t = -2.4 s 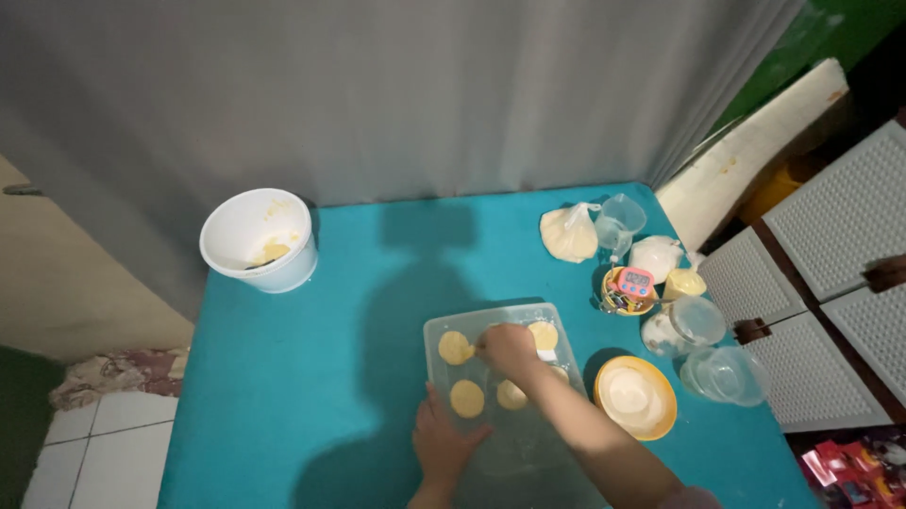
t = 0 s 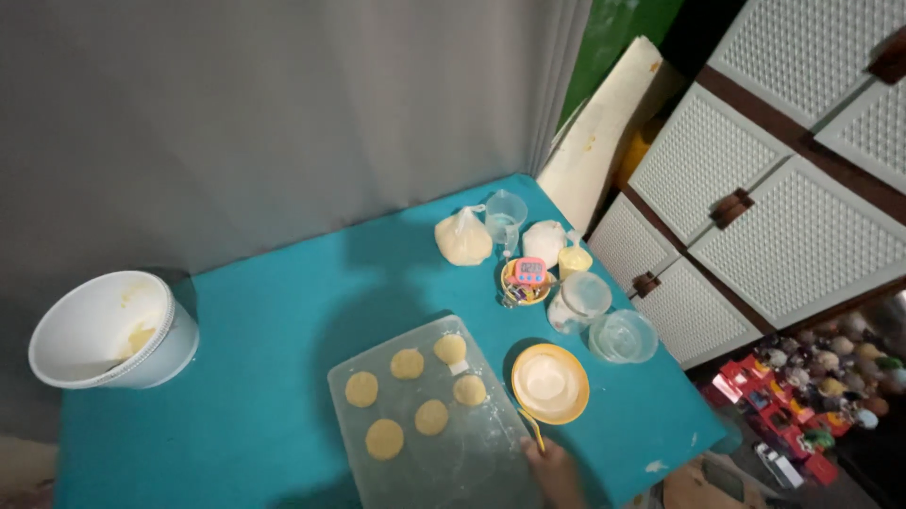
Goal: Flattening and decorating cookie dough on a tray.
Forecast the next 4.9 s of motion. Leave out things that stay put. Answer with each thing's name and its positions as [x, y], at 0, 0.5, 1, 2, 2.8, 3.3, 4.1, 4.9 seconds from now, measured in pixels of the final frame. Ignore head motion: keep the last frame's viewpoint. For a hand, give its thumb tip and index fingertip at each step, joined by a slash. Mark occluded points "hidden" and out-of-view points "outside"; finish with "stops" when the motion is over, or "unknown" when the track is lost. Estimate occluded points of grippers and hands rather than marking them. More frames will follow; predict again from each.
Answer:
clear plastic tray with six dough rounds: [429, 431] [427, 414] [452, 398] [393, 407] [385, 406] stops
yellow plastic fork: [534, 428] [546, 409] [577, 356] [488, 384] [585, 394] [567, 385] [597, 378] [597, 378]
knotted bag of yellow filling: [575, 260] [575, 260] [575, 260] [575, 260] [575, 260] [575, 260] [575, 260] [597, 236]
right hand: [526, 445]/[529, 452] [527, 426]/[530, 431] [559, 376]/[554, 381] [474, 393]/[473, 396] [575, 395]/[575, 387] [573, 396]/[570, 382] [595, 282]/[592, 283] [600, 219]/[603, 222]

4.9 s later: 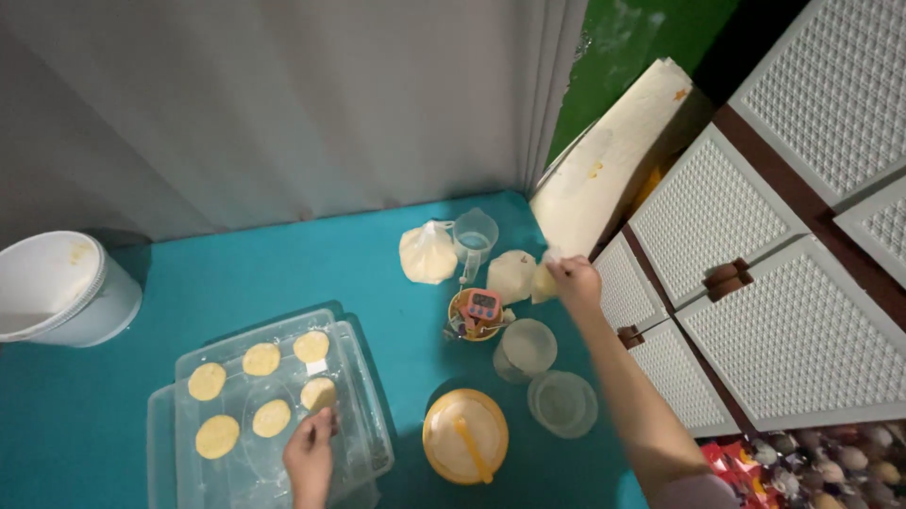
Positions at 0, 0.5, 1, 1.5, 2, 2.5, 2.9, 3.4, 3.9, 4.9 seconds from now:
knotted bag of yellow filling: [545, 281] [417, 377] [417, 390] [405, 378] [401, 371] [409, 377] [413, 374] [407, 386] [402, 396] [383, 362]
left hand: [326, 412]/[333, 413] [423, 376]/[408, 349] [399, 366]/[405, 359] [407, 380]/[409, 366] [410, 395]/[407, 378] [414, 409]/[415, 392] [407, 407]/[411, 404] [408, 413]/[406, 398] [402, 387]/[401, 369] [407, 361]/[378, 339]
right hand: [549, 264]/[555, 267] [410, 359]/[420, 353] [416, 398]/[434, 343] [411, 383]/[416, 365] [417, 376]/[412, 367] [422, 370]/[416, 371] [418, 389]/[417, 377] [403, 369]/[402, 361] [395, 390]/[399, 386] [494, 359]/[523, 313]

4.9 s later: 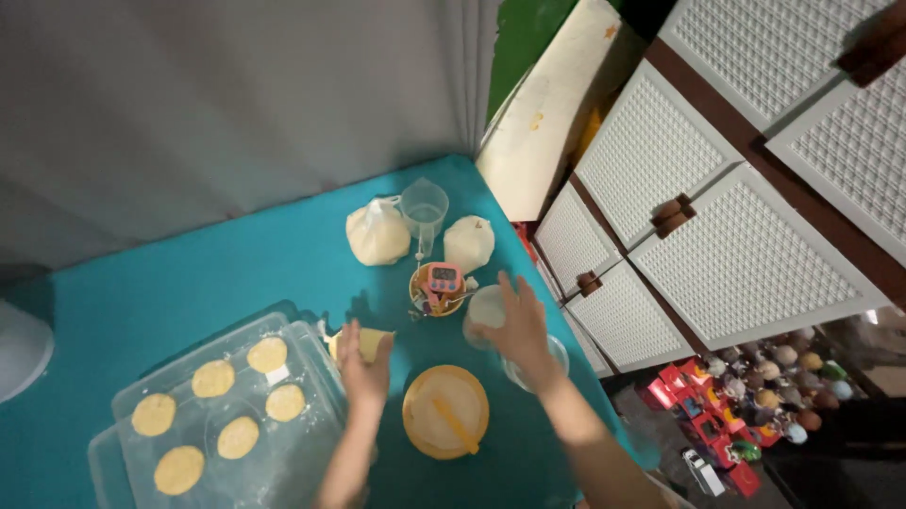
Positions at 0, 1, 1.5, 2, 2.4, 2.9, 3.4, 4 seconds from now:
clear plastic tray with six dough rounds: [236, 438] [263, 436] [248, 449] [226, 475] [249, 454] [259, 415] [245, 469] [240, 454]
empty clear plastic tray: [231, 450] [231, 450] [231, 450] [231, 450] [240, 449] [257, 416] hidden hidden
clear lidded jar of white powder: [488, 315] [359, 282] [367, 275] stops
left hand: [387, 340]/[353, 323] [197, 495]/[178, 497] [198, 499]/[202, 483] outside [149, 467]/[162, 462] [149, 429]/[151, 428] unknown
right hand: [474, 325]/[497, 276] [332, 294]/[337, 240] [345, 410]/[356, 411] [354, 464]/[357, 468] [345, 505]/[347, 502] [343, 464]/[350, 457] [351, 448]/[356, 447] [351, 440]/[360, 436]

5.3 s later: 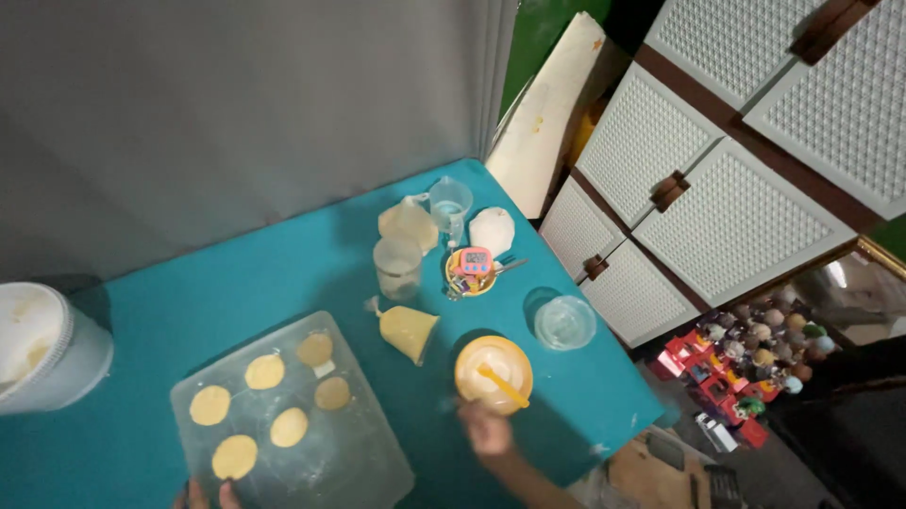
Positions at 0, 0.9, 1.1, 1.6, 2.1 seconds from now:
yellow bowl of flour: [493, 375] [498, 376] [489, 383] [459, 377] [460, 380]
small clear round container: [565, 322] [567, 311] [535, 308] [505, 326] [505, 326]
greenish clear round container: [559, 325] [559, 325] [559, 325] [565, 322] [544, 339]
left hand: [224, 472]/[194, 468] [465, 388]/[460, 386] [458, 391]/[453, 397] [427, 389]/[416, 387] [423, 388]/[417, 379]
right hand: [472, 419]/[462, 411] [587, 297]/[590, 300] [556, 287]/[556, 288] [570, 276]/[571, 280] [568, 327]/[570, 332]

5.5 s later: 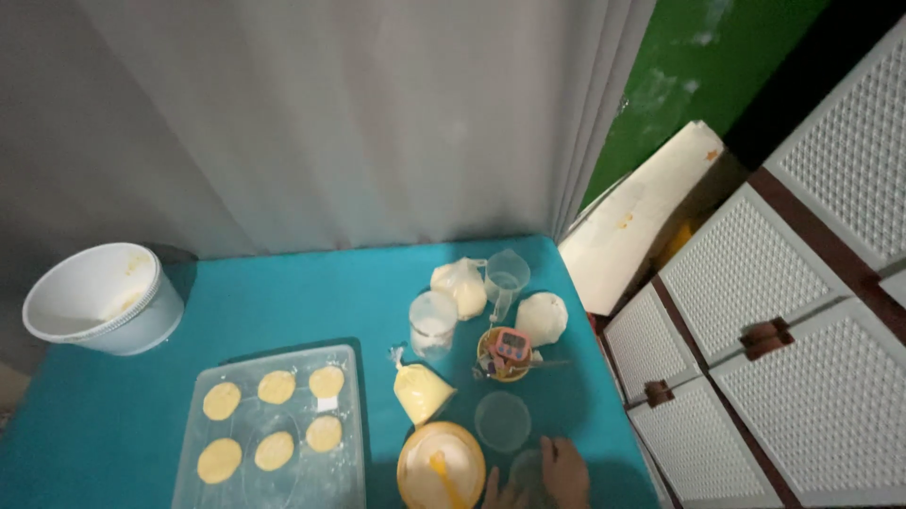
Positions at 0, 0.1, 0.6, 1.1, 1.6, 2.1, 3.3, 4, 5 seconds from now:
clear plastic tray with six dough rounds: [272, 452] [272, 452] [272, 452] [277, 453] [282, 448] [282, 451] [222, 309] [279, 433] [305, 446]
greenish clear round container: [532, 478] [533, 479] [527, 474] [541, 457] stops
left hand: [528, 504]/[527, 487] [526, 508]/[525, 494] [427, 494]/[423, 485] outside/[198, 502] outside outside [111, 401]/[131, 372] [201, 506]/[211, 498] outside
right hand: [546, 437]/[553, 451] [548, 442]/[552, 450] [531, 447]/[543, 430] outside/[376, 490] [376, 507]/[384, 506] [378, 507]/[392, 507] [366, 390]/[361, 372] [376, 494]/[374, 476] outside/[391, 505]

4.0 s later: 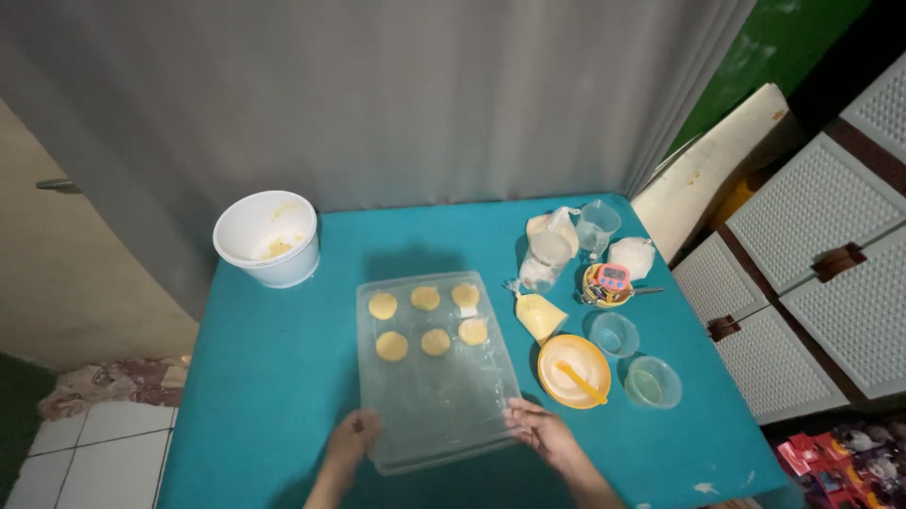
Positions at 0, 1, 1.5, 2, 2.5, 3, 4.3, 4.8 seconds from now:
clear plastic tray with six dough rounds: [436, 362] [436, 384] [431, 382] [426, 389] [427, 371] [433, 384] [434, 376] [433, 370]
left hand: [377, 421]/[378, 418] [371, 461]/[361, 458] unknown
right hand: [520, 413]/[510, 402] [522, 435]/[523, 428] [519, 441]/[515, 429] [512, 421]/[513, 418] [496, 365]/[497, 365] [474, 294]/[473, 296] [470, 271]/[475, 290] [489, 320]/[490, 317]

